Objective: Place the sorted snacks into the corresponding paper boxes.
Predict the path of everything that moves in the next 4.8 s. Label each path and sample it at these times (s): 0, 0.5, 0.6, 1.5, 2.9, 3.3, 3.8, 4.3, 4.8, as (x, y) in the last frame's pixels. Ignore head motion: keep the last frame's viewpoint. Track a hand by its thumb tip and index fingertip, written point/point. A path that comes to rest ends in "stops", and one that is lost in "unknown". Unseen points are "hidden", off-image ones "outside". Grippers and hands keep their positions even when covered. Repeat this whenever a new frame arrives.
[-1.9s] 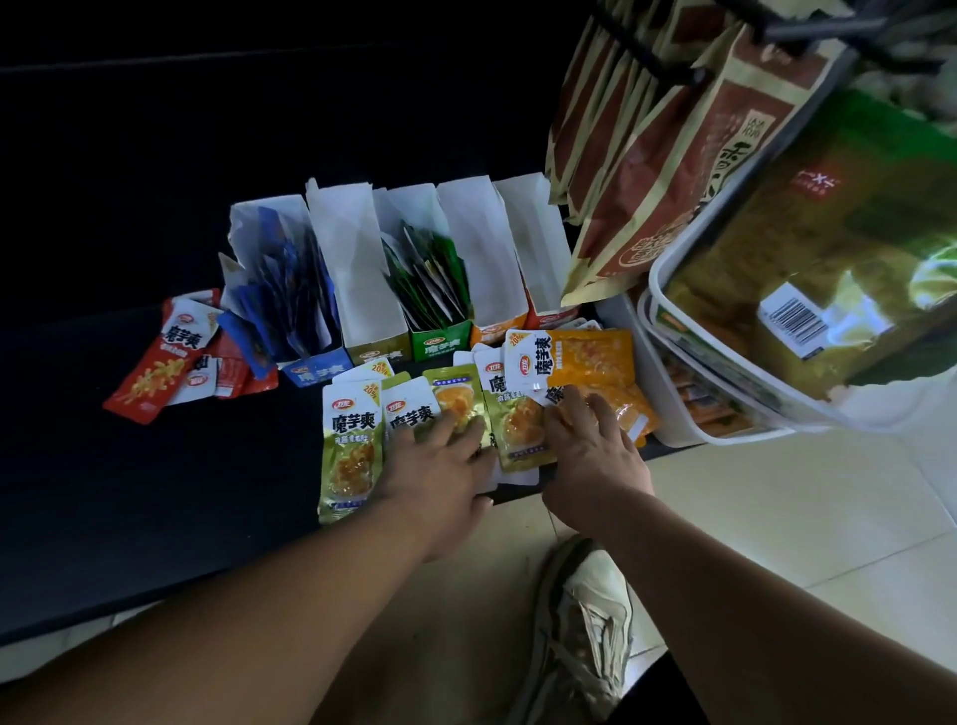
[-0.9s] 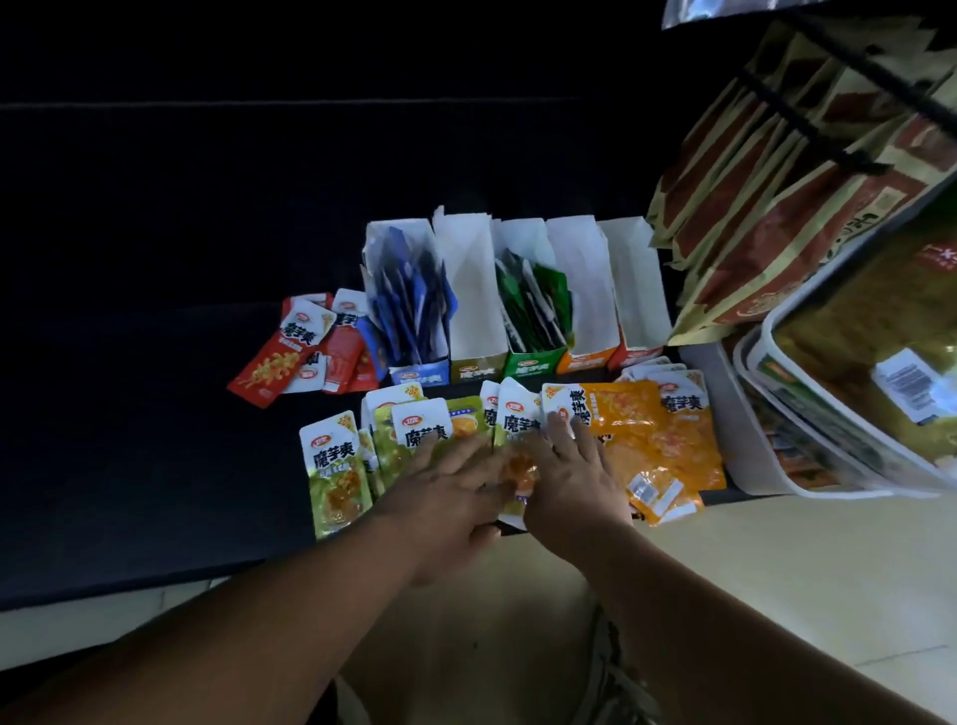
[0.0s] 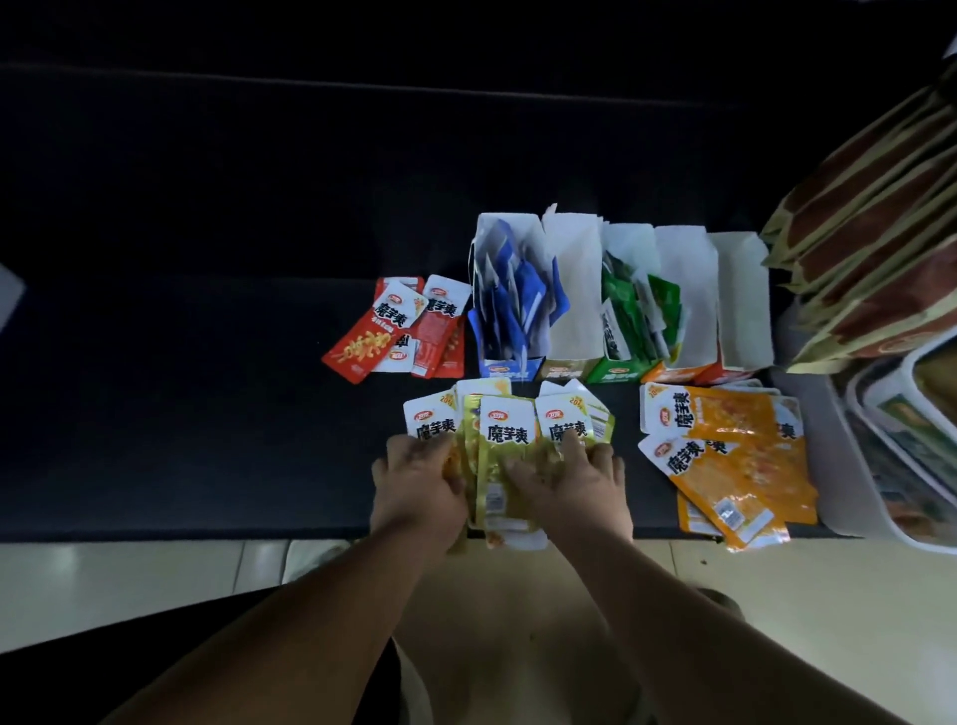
bunch of yellow-green snack packets: (505, 448) (512, 451) (516, 453) (558, 412) (581, 319) (582, 310) (576, 305) (570, 300) (570, 300)
bunch of yellow-green snack packets: (520, 466) (532, 467) (534, 469) (552, 467) (552, 467) (552, 467) (552, 467) (527, 465) (538, 460)
left hand: (458, 471)/(456, 429) (491, 489)/(449, 461) (508, 484)/(475, 465) (606, 412)/(568, 417) (603, 335)/(559, 296) (599, 355)/(597, 323) (572, 352)/(568, 325) (489, 461)/(441, 443) (546, 462)/(502, 452)
right hand: (512, 457)/(563, 431) (523, 459)/(554, 411) (530, 456)/(551, 416) (592, 467)/(568, 412) (601, 343)/(603, 321) (601, 359)/(589, 327) (606, 328)/(591, 299) (556, 459)/(563, 443) (553, 458)/(549, 439)

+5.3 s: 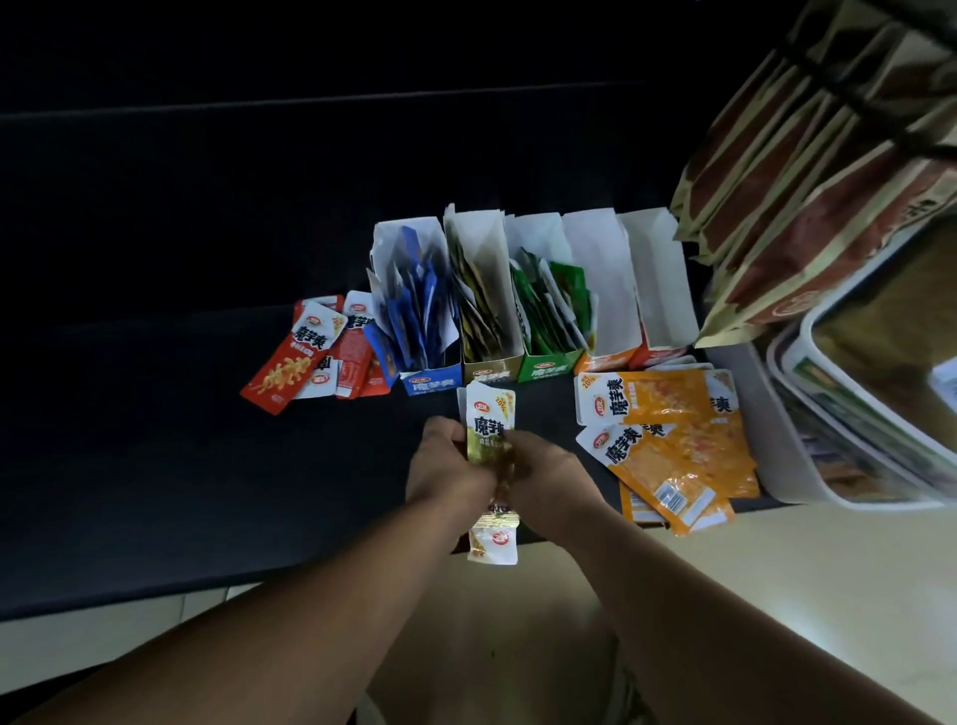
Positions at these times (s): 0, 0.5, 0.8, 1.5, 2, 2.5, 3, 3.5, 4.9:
bunch of yellow-green snack packets: (490, 466) (492, 446) (476, 336) (489, 305) stops
bunch of orange snack packets: (667, 435) (667, 435) (667, 435) (667, 435) (667, 435) (692, 427) (635, 459) (621, 459) (554, 457)
bunch of orange snack packets: (713, 445) (713, 445) (713, 445) (713, 445) (713, 445) (702, 427) (661, 417) (639, 446) (559, 477)
left hand: (505, 460)/(474, 440) (521, 444)/(469, 403) (496, 322)/(439, 286) (471, 281)/(449, 270) (543, 411)/(533, 412) (600, 476)/(600, 426) (574, 509)/(598, 414) (565, 488)/(585, 463) (557, 453)/(507, 453)
right hand: (497, 479)/(491, 458) (515, 445)/(502, 409) (490, 317)/(504, 270) (506, 313)/(508, 291) (597, 428)/(586, 441) (654, 441)/(690, 395) (592, 474)/(624, 409) (603, 456)/(628, 411) (567, 480)/(573, 410)

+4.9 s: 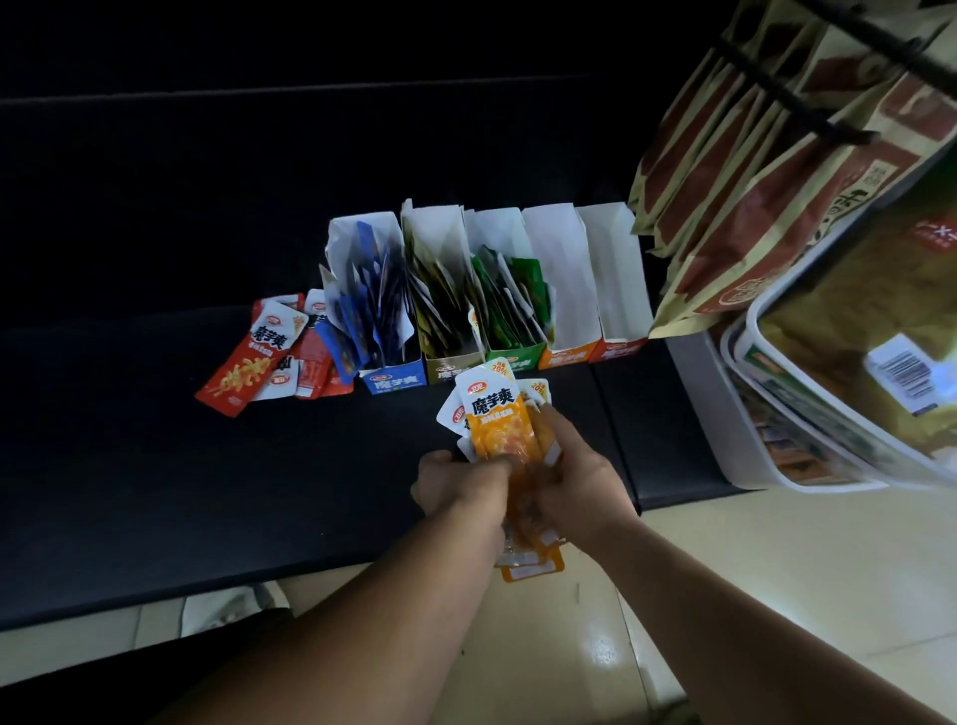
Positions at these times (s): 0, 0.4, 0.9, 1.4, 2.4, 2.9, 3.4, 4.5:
bunch of orange snack packets: (505, 448) (514, 456) (517, 459) (520, 464) (573, 437) (577, 323) (567, 306) (560, 310)
bunch of orange snack packets: (522, 471) (532, 482) (536, 485) (530, 485) (514, 463) (506, 452) stops
orange snack packet: hidden hidden hidden hidden hidden hidden (512, 654) outside
left hand: (520, 447)/(472, 449) (517, 442)/(489, 429) (514, 442)/(493, 447) (531, 437)/(516, 430) (587, 421)/(559, 362) (589, 297)/(587, 277) (536, 327)/(550, 300) (457, 633)/(466, 622)
right hand: (530, 473)/(535, 404) (543, 443)/(550, 407) (545, 445)/(560, 458) (543, 467)/(536, 427) (585, 440)/(602, 388) (574, 315)/(576, 318) (594, 336)/(584, 319) (532, 662)/(521, 678)

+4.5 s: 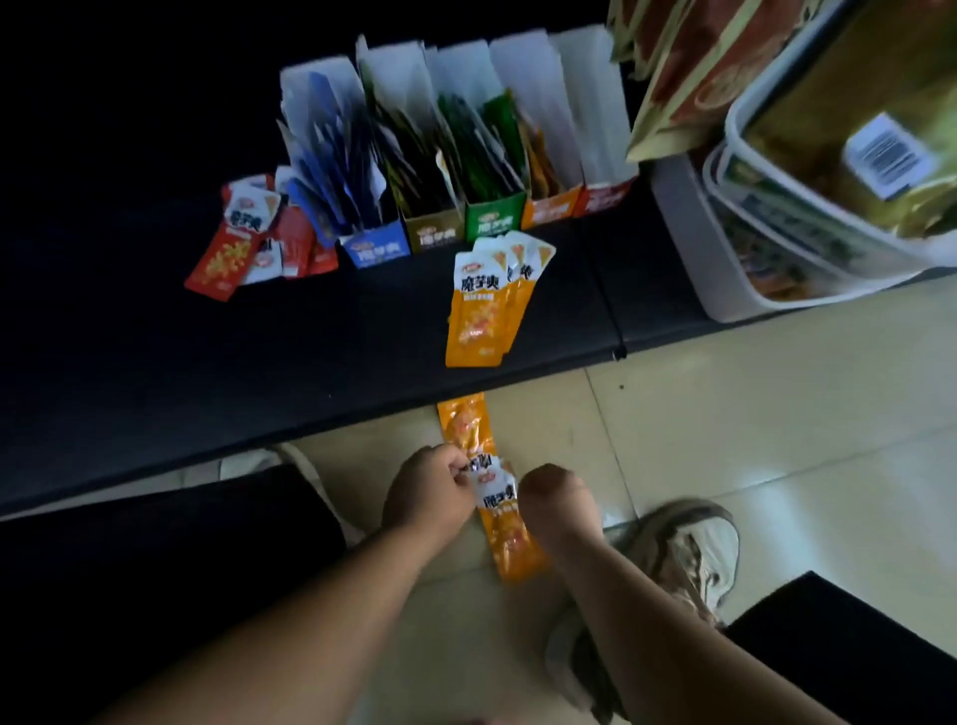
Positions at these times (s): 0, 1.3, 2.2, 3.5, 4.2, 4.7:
bunch of orange snack packets: (489, 302) (489, 302) (507, 294) (512, 305) (491, 119) (536, 102)
orange snack packet: (471, 441) (454, 499) (474, 299) (507, 305) (481, 116) (529, 97)
orange snack packet: (508, 528) (527, 406) (514, 286) hidden hidden hidden
left hand: (463, 471)/(471, 463) (466, 509)/(443, 461) (473, 298)/(449, 284) (518, 305)/(499, 281) (493, 125)/(472, 84) (536, 104)/(522, 77)
right hand: (531, 487)/(522, 501) (515, 411)/(535, 409) (522, 298)/(517, 307) (527, 324)/(509, 297) (519, 139)/(523, 96) (562, 121)/(549, 91)

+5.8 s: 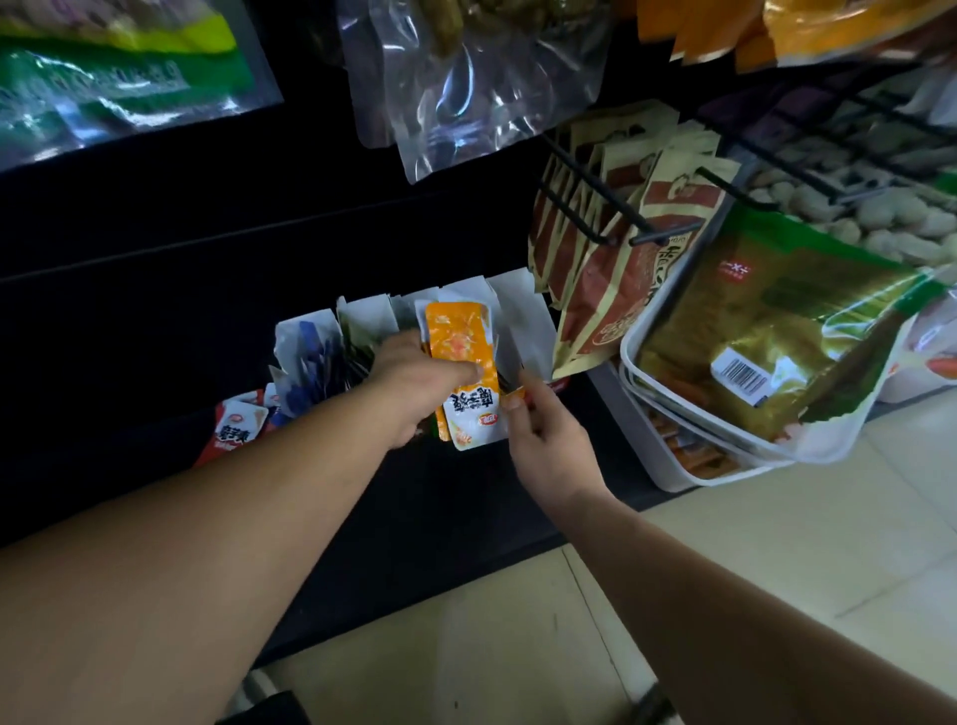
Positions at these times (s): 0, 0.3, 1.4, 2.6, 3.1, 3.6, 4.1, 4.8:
bunch of orange snack packets: (462, 371) (482, 356) (479, 336) (497, 346) stops
orange snack packet: (467, 374) (482, 359) (473, 336) hidden hidden hidden hidden hidden
orange snack packet: hidden hidden (601, 458) (532, 463) (426, 318) (453, 299) (472, 347) hidden
bunch of red snack packets: (236, 428) (236, 428) (236, 428) (236, 428) (236, 428) (236, 428) (236, 428) (180, 447)
left hand: (484, 370)/(465, 355) (496, 343)/(465, 349) (458, 333)/(449, 337) (506, 421)/(476, 419) (394, 293)/(398, 300) (436, 298)/(423, 318) (473, 345)/(458, 337) (209, 492)/(202, 479)
right hand: (512, 395)/(513, 369) (508, 380)/(501, 364) (544, 477)/(552, 458) (557, 477)/(551, 450) (513, 420)/(509, 411) (531, 444)/(526, 426) (523, 430)/(519, 414) (288, 509)/(276, 519)

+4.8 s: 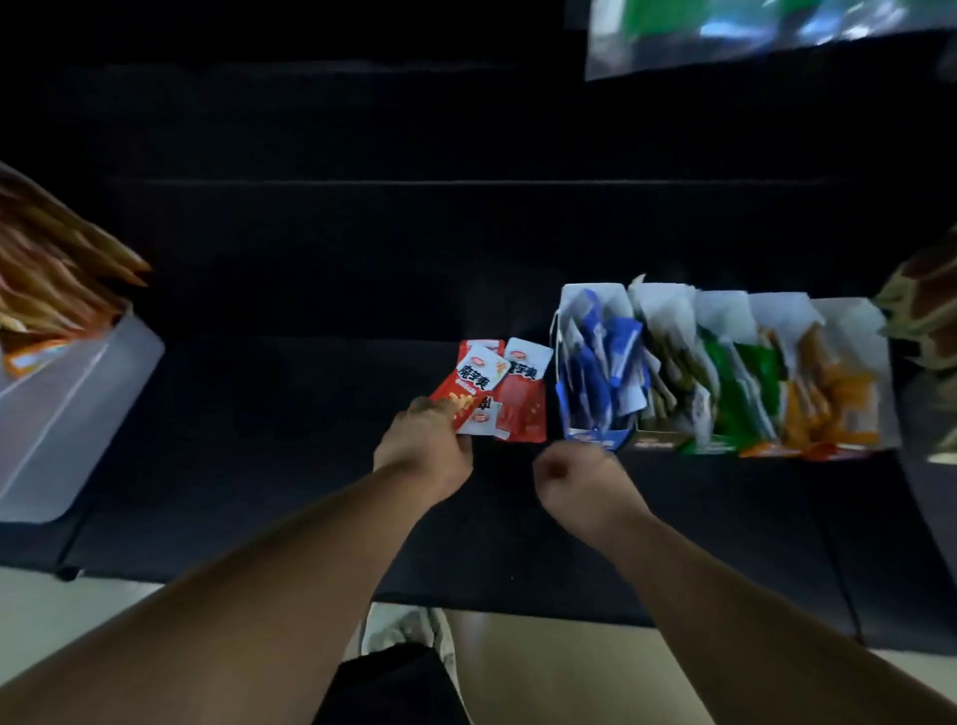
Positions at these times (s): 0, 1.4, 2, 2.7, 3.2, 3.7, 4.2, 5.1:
bunch of red snack packets: (492, 390) (520, 481) (552, 523) outside outside outside outside outside
left hand: (464, 432)/(454, 415) (530, 499)/(520, 454) (548, 507)/(514, 482) (762, 628)/(753, 596) (891, 621)/(838, 528) (800, 524)/(759, 488) (853, 597)/(805, 507) (839, 389)/(831, 374)
right hand: (544, 481)/(531, 487) (575, 497)/(569, 486) (581, 530)/(556, 480) (723, 598)/(712, 498) (884, 512)/(890, 481) (851, 470)/(802, 473) (852, 472)/(846, 485) (926, 484)/(889, 503)

